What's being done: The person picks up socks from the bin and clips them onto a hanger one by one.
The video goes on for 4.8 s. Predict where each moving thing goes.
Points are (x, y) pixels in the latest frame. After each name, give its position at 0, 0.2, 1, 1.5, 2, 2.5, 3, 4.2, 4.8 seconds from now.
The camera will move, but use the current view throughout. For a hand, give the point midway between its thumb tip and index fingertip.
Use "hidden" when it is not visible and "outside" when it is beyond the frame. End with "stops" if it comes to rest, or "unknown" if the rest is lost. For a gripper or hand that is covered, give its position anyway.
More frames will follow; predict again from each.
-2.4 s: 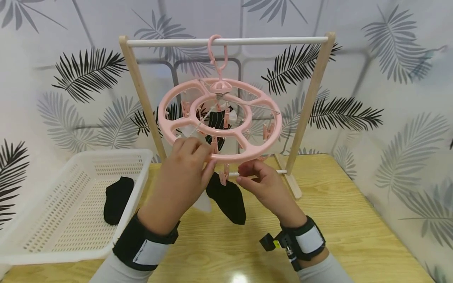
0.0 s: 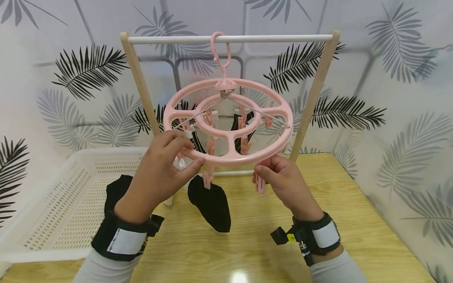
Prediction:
black sock: (115, 193) (115, 193) (115, 193) (121, 202) (120, 207) (119, 211) (117, 216) (119, 202) (129, 187)
left hand: (200, 156) (190, 149) (132, 138) (138, 176) unknown

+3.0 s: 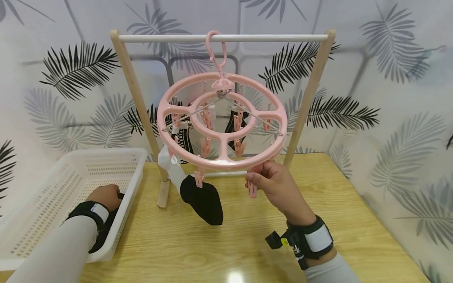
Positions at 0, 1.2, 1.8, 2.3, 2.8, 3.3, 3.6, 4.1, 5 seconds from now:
black sock: (109, 220) (110, 207) (119, 191) (122, 189) (150, 207) (198, 222) (216, 232) (230, 224) (230, 212)
left hand: (129, 195) (127, 179) (130, 169) (133, 168) (155, 182) (204, 202) (222, 206) (235, 191) (225, 189)
right hand: (247, 173) (246, 172) (247, 171) (249, 170) (247, 170) (246, 169) (243, 170) (239, 171) (238, 169)

